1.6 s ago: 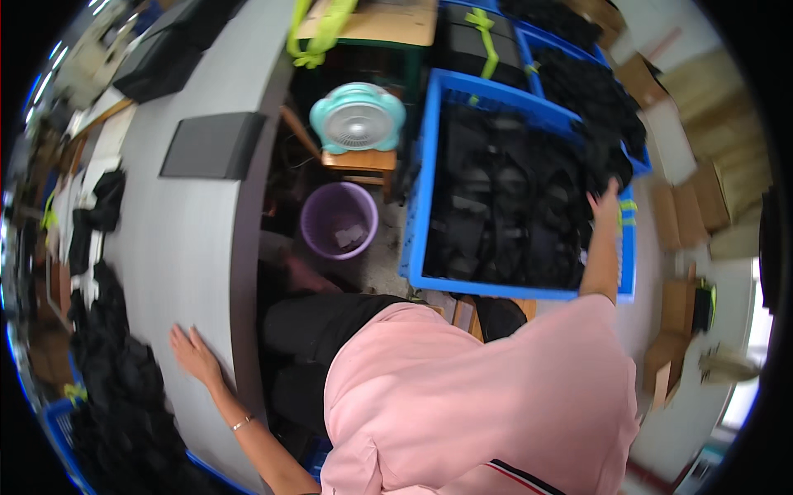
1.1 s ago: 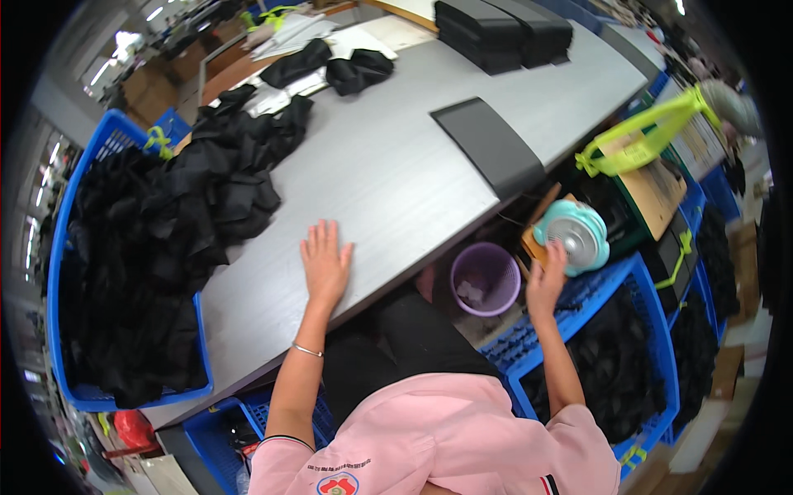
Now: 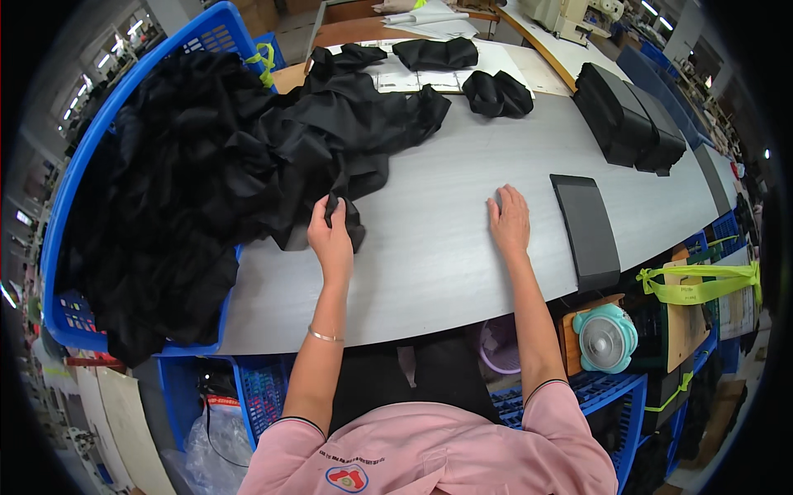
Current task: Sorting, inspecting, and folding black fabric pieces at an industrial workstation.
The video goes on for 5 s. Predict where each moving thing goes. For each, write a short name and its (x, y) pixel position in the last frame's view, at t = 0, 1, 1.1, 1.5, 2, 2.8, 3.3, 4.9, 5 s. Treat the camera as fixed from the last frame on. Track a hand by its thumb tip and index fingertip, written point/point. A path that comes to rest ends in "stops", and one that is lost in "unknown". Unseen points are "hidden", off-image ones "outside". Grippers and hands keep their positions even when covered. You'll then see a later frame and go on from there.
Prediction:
black fabric pouch with strap loop: (325, 198) (381, 261) (377, 270) (409, 273) (384, 291) (474, 312) (393, 293) (390, 352) (386, 345)
left hand: (337, 204)/(338, 198) (404, 311)/(410, 298) (405, 323)/(410, 311) (418, 328)/(416, 308) (455, 358)/(470, 344) (470, 367)/(479, 363) (353, 209)/(358, 211) (436, 308)/(426, 271) (429, 299)/(419, 263)
right hand: (491, 202)/(500, 189) (442, 299)/(441, 273) (447, 299)/(447, 278) (452, 329)/(449, 323) (434, 338)/(426, 328) (460, 252)/(454, 255) (425, 374)/(417, 358) (404, 380)/(392, 374) (414, 369)/(403, 364)

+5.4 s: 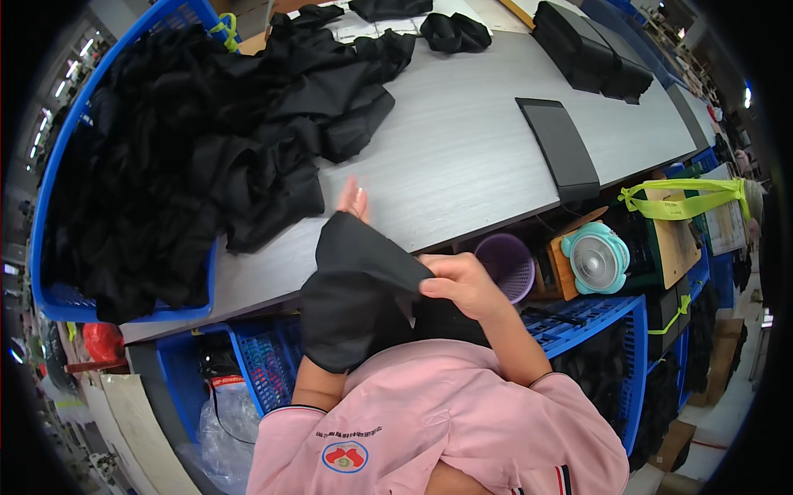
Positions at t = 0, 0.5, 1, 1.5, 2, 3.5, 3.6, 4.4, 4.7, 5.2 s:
black fabric pouch with strap loop: (353, 285) (396, 246) (382, 244) (419, 173) (430, 177) (424, 152) (426, 154) (441, 150) (453, 151) (453, 151)
dark gray rectangular stiffener sheet: (559, 147) (559, 147) (559, 147) (559, 147) (559, 147) (559, 147) (559, 147) (564, 135) (537, 183) (491, 231)
left hand: (366, 203)/(362, 187) (414, 264)/(414, 235) (374, 250)/(386, 232) (396, 246)/(402, 235) (386, 180)/(401, 174) (383, 199)/(360, 170) (387, 201)/(366, 172) (412, 203)/(395, 187) (402, 204)/(380, 188) (482, 263)/(508, 251)
right hand: (419, 288)/(420, 292) (472, 198)/(465, 184) (440, 263)/(449, 259) (491, 160)/(501, 139) (447, 207)/(441, 195) (475, 194)/(477, 178) (477, 191)/(479, 175) (569, 167)/(574, 174) (529, 225)/(532, 225) (500, 301)/(503, 296)

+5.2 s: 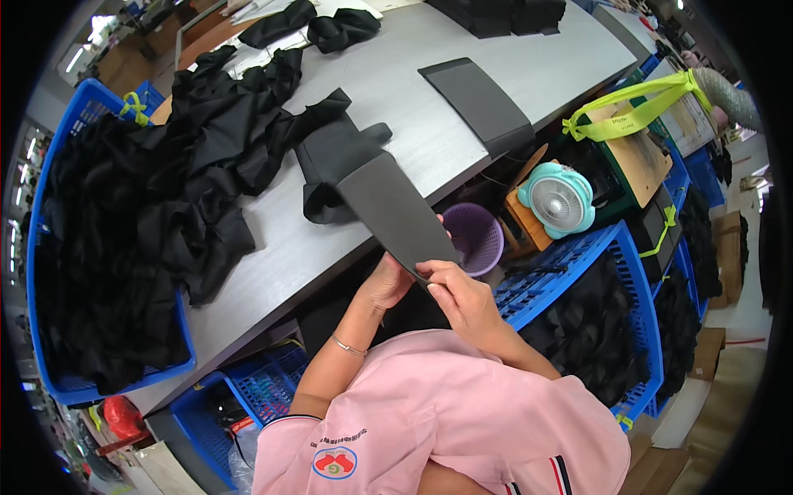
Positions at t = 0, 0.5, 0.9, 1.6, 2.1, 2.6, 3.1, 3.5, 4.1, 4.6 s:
black fabric pouch with strap loop: (332, 151) (332, 151) (332, 151) (337, 141) (304, 164) (359, 159) (357, 173) (351, 182) (360, 182) (370, 173)
dark gray rectangular stiffener sheet: (399, 215) (365, 247) (397, 248) (393, 233) (383, 245) (405, 247) (410, 254) hidden hidden hidden
left hand: (401, 250)/(438, 226) (387, 255)/(401, 247) (403, 255)/(407, 248) (338, 209)/(340, 186) (369, 230)/(376, 223) (379, 255)/(350, 204) (377, 242)/(371, 204) (386, 256)/(377, 209) (390, 262)/(372, 216) (356, 249)/(355, 225)
right hand: (436, 281)/(438, 275) (430, 276)/(437, 279) (438, 282)/(437, 257) (419, 249)/(414, 228) (399, 245)/(390, 228) (408, 195)/(401, 185) (408, 203)/(398, 193) (406, 205)/(392, 199) (408, 204)/(392, 201) (383, 223)/(381, 209)

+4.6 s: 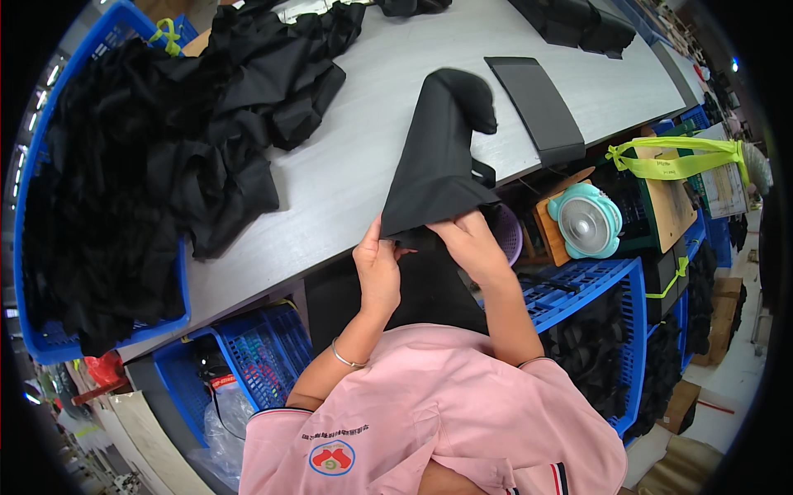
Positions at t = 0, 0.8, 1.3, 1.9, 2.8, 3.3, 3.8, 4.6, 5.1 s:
black fabric pouch with strap loop: (440, 158) (424, 162) (413, 188) (404, 214) (379, 217) (599, 353) hidden hidden hidden
left hand: (390, 231)/(394, 204) (415, 245)/(425, 244) (362, 209)/(378, 203) (379, 241)/(388, 232) (345, 223)/(370, 212) (423, 248)/(433, 240) (410, 256)/(415, 249) (293, 145)/(299, 133) (272, 31)/(266, 46)
right hand: (428, 211)/(428, 194) (403, 231)/(402, 216) (401, 267)/(398, 244) (477, 248)/(478, 231) (457, 326)/(450, 285) (561, 382)/(572, 378) (539, 444)/(538, 450) (697, 401)/(357, 461) (523, 257)/(345, 230)

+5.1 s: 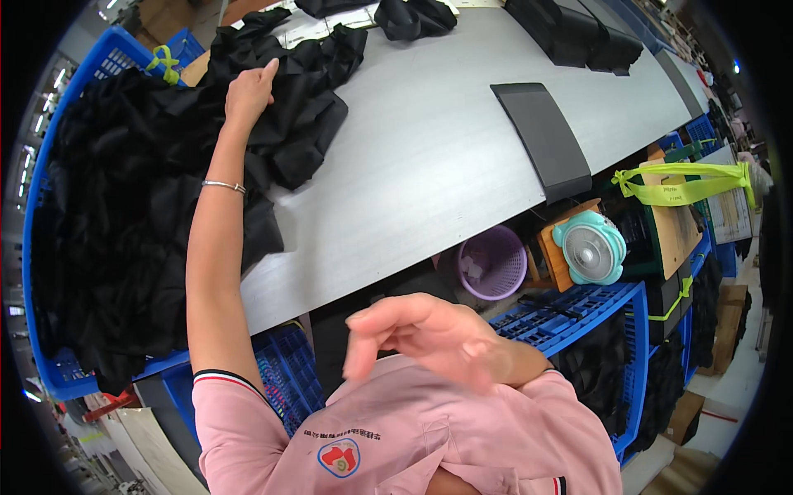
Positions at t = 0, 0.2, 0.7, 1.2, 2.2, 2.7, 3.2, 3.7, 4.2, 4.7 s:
black fabric pouch with strap loop: (275, 97) (274, 90) (453, 197) (477, 256) (423, 290) (434, 318) (419, 310) (348, 309) (368, 309) (364, 316)
left hand: (272, 62)/(266, 76) (270, 58)/(257, 78) (437, 242)/(453, 227) (473, 334)/(477, 328) (404, 254)/(401, 254) (408, 298)/(426, 291) (444, 257)/(461, 238) (332, 228)/(334, 207) (359, 248)/(353, 218) (378, 253)/(371, 217)
right hand: (504, 373)/(347, 322) (457, 320)/(404, 290) (418, 236)/(416, 219) (464, 199)/(454, 184) (437, 241)/(444, 214) (412, 254)/(408, 269) (357, 327)/(359, 325) (419, 292)/(424, 277) (415, 275)/(419, 258) (421, 276)/(422, 270)

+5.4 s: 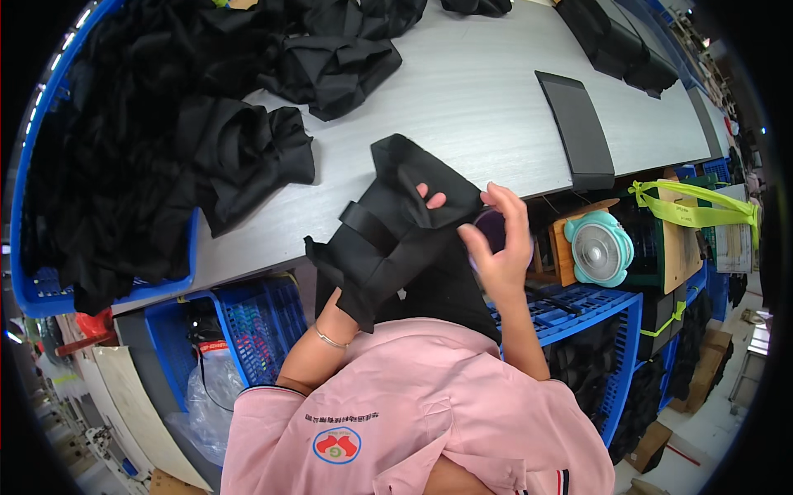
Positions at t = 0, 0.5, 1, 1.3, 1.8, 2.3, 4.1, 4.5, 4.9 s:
black fabric pouch with strap loop: (390, 233) (393, 244) (395, 264) (379, 224) (442, 150) (453, 157) (458, 135) (453, 113) (449, 111)
left hand: (431, 235)/(432, 190) (427, 256)/(428, 228) (410, 266)/(415, 242) (386, 246)/(389, 215) (365, 215)/(371, 202) (436, 160)/(447, 171) (437, 168)/(430, 156) (413, 145)/(392, 117) (408, 177)/(379, 148)
right hand: (468, 224)/(489, 189) (464, 213)/(459, 227) (453, 221)/(457, 210) (475, 248)/(477, 248) (516, 187)/(515, 172) (462, 212)/(458, 203) (482, 178)/(502, 161) (490, 161)/(512, 136) (564, 146)/(579, 142)

